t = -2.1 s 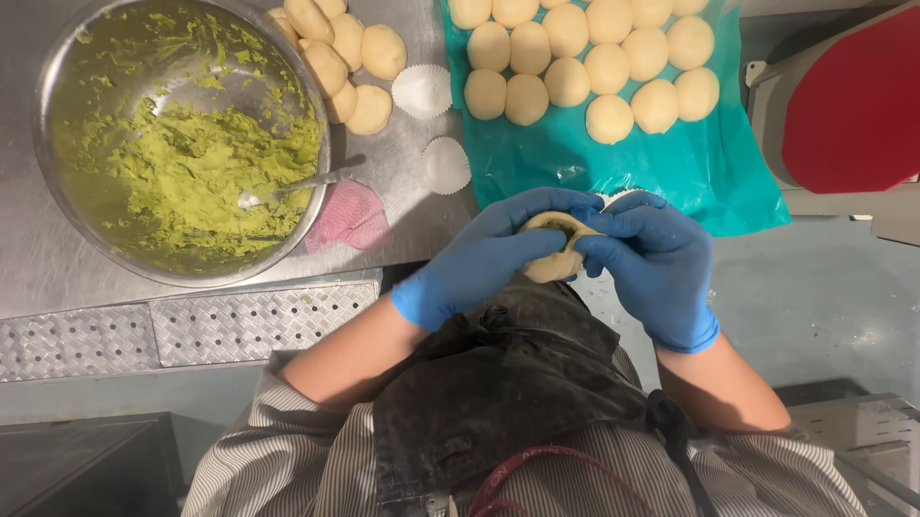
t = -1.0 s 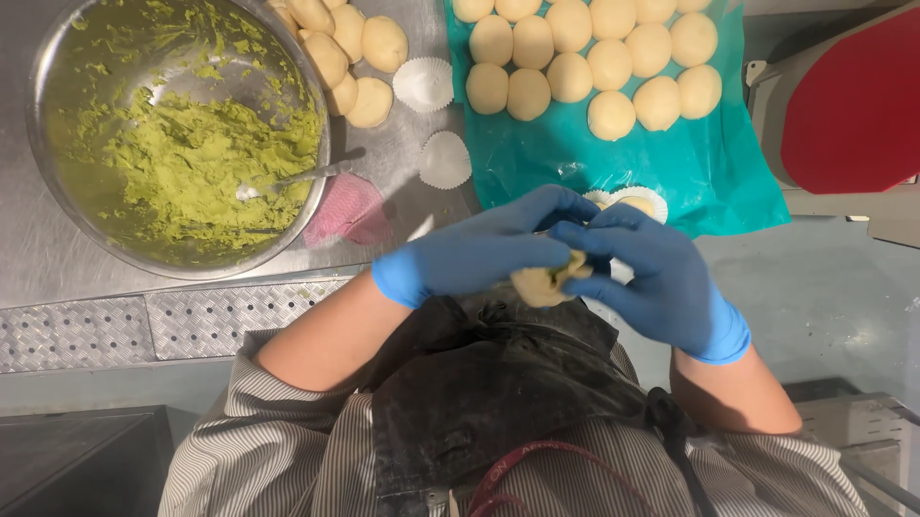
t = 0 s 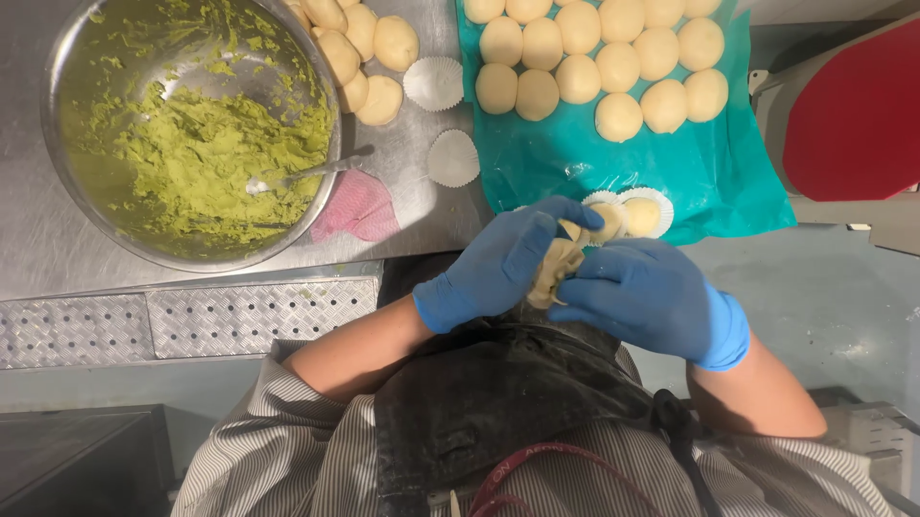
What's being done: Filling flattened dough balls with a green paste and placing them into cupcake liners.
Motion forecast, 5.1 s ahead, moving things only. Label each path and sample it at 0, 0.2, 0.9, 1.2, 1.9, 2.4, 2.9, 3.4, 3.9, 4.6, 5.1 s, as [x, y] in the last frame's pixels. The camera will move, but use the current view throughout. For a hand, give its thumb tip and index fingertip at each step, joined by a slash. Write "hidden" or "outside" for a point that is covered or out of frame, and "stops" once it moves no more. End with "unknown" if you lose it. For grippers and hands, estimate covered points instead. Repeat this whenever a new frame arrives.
filled dough ball: [553, 273] [544, 293] [559, 257] [541, 275] [560, 247] [553, 248] [574, 239] [589, 218] [538, 212] [515, 185] [583, 175]
white cupcake liner: hidden hidden hidden hidden hidden hidden hidden [466, 164] [445, 164] [468, 148] [491, 163]
stack of white cupcake liners: [453, 158] [453, 158] [453, 158] [453, 158] [453, 158] [453, 158] [453, 158] [471, 169] [452, 175] [431, 156] [430, 148]
left hand: [554, 211]/[593, 204] [553, 206]/[594, 216] [494, 181]/[581, 143] [509, 166]/[628, 191] [492, 177]/[580, 153] [492, 171]/[599, 157] [503, 166]/[580, 158] [458, 163]/[452, 155] [443, 150]/[425, 157] [428, 170]/[399, 128] [472, 164]/[479, 137]
right hand: [555, 309]/[565, 290] [546, 309]/[552, 267] [601, 232]/[594, 244] [533, 310]/[557, 276] [603, 228]/[595, 231] [568, 234]/[586, 240] [642, 190]/[600, 223] [630, 164]/[591, 191] [522, 171]/[521, 177] [509, 146]/[528, 173] [597, 168]/[569, 136]

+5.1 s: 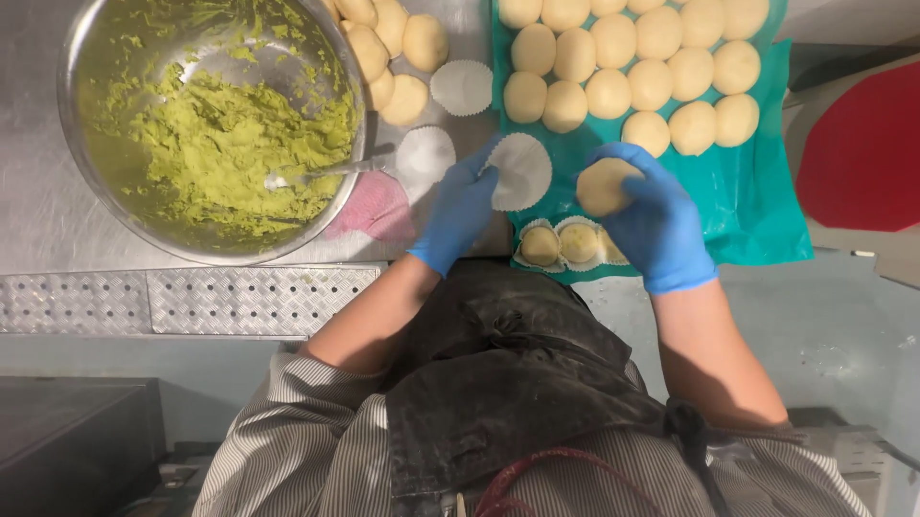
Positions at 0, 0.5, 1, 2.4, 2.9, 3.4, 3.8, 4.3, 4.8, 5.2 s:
filled dough ball: [607, 187] [622, 200] [775, 185] hidden hidden [849, 220] stops
dough ball: [645, 134] [645, 134] [645, 134] [643, 146] [581, 203] [550, 221] [543, 229] [558, 251] [564, 251] [568, 249]
white cupcake liner: [519, 171] [600, 189] [770, 187] [853, 218] stops
left hand: [491, 167]/[499, 140] [585, 178]/[610, 159] [757, 206]/[721, 163] [561, 204]/[562, 178] [545, 231]/[540, 180] [491, 244]/[483, 202] [488, 249]/[483, 209] [539, 256]/[537, 215] [550, 258]/[556, 229] [549, 255]/[558, 224]
right hand: [621, 181]/[594, 146] [626, 195]/[637, 173] [812, 190]/[811, 171] [699, 127]/[677, 107] [595, 185]/[602, 169] [551, 207]/[542, 195] [534, 221]/[532, 210] [550, 272]/[574, 208] [546, 271]/[548, 227] [545, 273]/[556, 222]

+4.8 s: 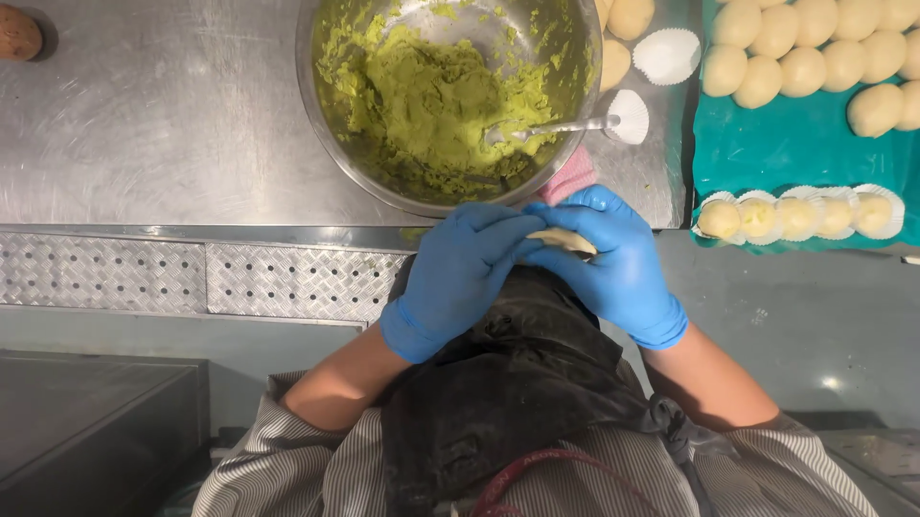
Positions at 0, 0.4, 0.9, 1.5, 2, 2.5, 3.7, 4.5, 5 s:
dough ball: [561, 240] [558, 239] [540, 239] [479, 256] [361, 221] [364, 207] [347, 182] [410, 181] [427, 180]
metal spoon: [546, 129] [546, 129] [546, 129] [546, 129] [525, 130] [410, 122] [446, 112] [514, 127] [508, 123]
left hand: [532, 242]/[539, 213] [530, 239]/[540, 208] [525, 240]/[524, 205] [481, 246]/[489, 224] [370, 227]/[354, 201] [330, 208]/[360, 184] [376, 199]/[340, 158] [404, 179]/[413, 150] [433, 208]/[426, 161]
right hand: [533, 256]/[534, 212] [532, 258]/[543, 208] [554, 219]/[556, 208] [515, 242]/[511, 238] [579, 103]/[560, 112] [411, 113]/[423, 124] [480, 82]/[470, 111] [590, 101]/[566, 138] [589, 92]/[633, 55]

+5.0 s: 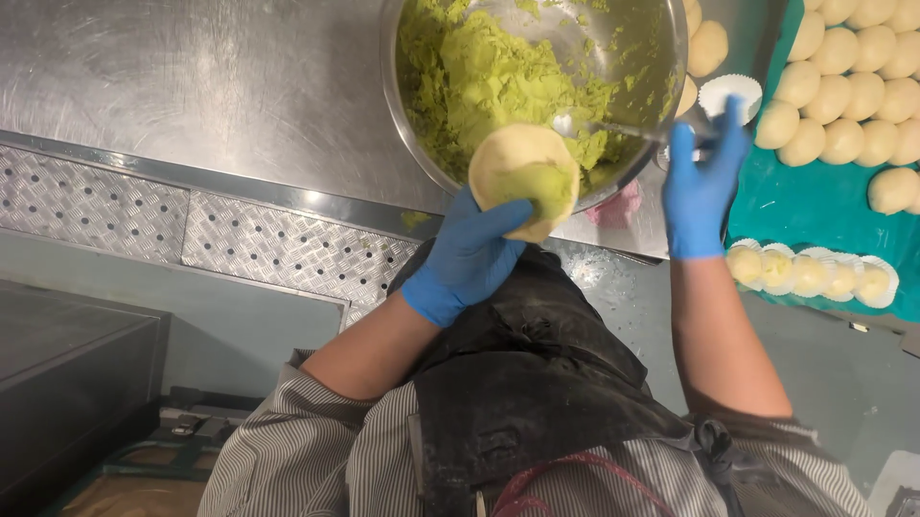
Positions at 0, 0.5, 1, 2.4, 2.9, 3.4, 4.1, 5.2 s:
dough ball: [525, 180] [585, 205] [629, 240] [632, 272] [635, 284] [642, 270] [637, 285] [645, 250]
left hand: [521, 209]/[520, 159] [586, 207]/[589, 176] [634, 250]/[651, 224] [650, 274]/[675, 238] [647, 283]/[670, 252] [666, 263]/[695, 224] [658, 265]/[679, 221] [664, 245]/[697, 208]
right hand: [681, 125]/[735, 99] [609, 224]/[632, 182] [660, 265]/[707, 236] [653, 274]/[683, 259] [652, 296]/[690, 302] [676, 264]/[686, 270] [675, 280]/[689, 268] [667, 276]/[680, 272]

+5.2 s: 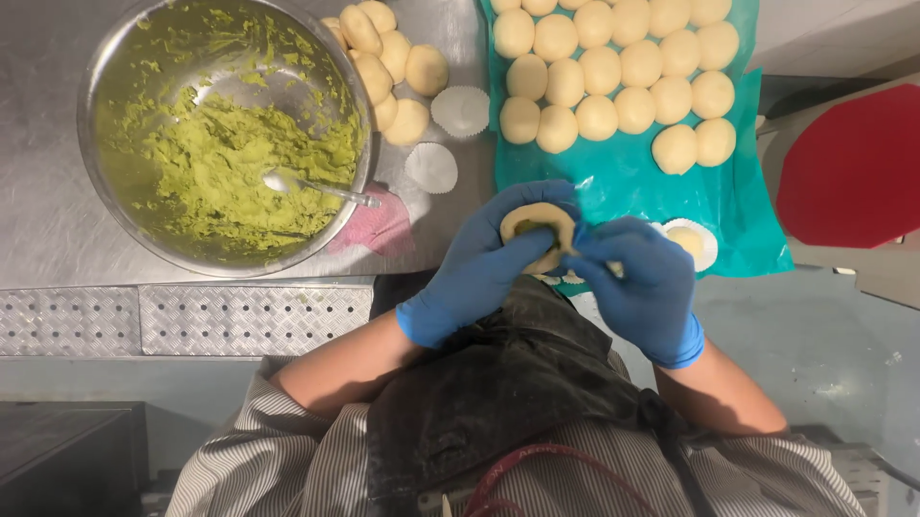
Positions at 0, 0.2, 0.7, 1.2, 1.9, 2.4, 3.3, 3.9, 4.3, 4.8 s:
dough ball: [538, 237] [548, 261] [535, 251] [554, 255] [549, 275] [530, 328] [537, 279] [534, 235] [550, 246] [561, 256]
left hand: [547, 228]/[566, 190] [542, 252]/[571, 226] [538, 237]/[561, 210] [537, 250]/[568, 189] [544, 260]/[583, 225] [554, 343]/[601, 299] [538, 229]/[572, 212] [561, 228]/[557, 170] [547, 222]/[555, 150] [535, 225]/[566, 167]
right hand: [568, 255]/[577, 249] [551, 268]/[585, 242] [562, 257]/[570, 234] [576, 266]/[600, 254] [536, 311]/[555, 291] [518, 357]/[534, 276] [565, 235]/[547, 219] [586, 225]/[564, 216] [587, 208]/[579, 231] [602, 238]/[600, 253]

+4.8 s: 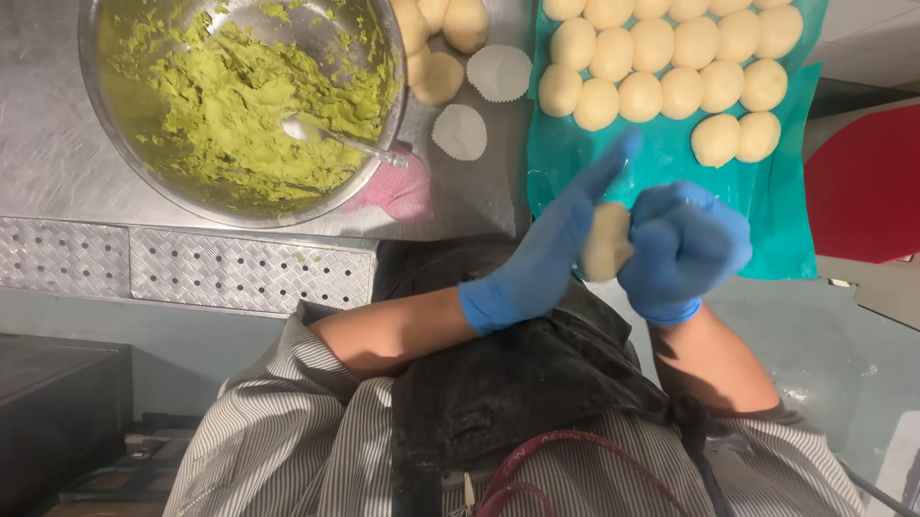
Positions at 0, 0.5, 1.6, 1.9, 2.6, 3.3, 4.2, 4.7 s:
dough ball: [605, 241] [582, 257] [644, 240] [647, 233] [620, 225] [721, 189] [836, 267] [783, 213]
white cupcake liner: hidden hidden hidden [568, 163] [457, 81] [678, 185] [841, 268] [788, 206]
stack of white cupcake liners: [459, 132] [459, 132] [479, 132] [472, 112] stops
left hand: [591, 205]/[621, 148] [580, 164]/[650, 204] [464, 132]/[479, 57] [536, 161]/[579, 120] [452, 58]/[457, 36] [672, 169]/[691, 143] [728, 244]/[761, 216] [716, 244]/[742, 218]
right hand: [649, 228]/[646, 243] [579, 298]/[596, 271] [683, 223]/[636, 219] [618, 223]/[645, 204] [648, 209]/[630, 194] [727, 198]/[768, 166] [854, 280]/[866, 267] [798, 217]/[816, 202]

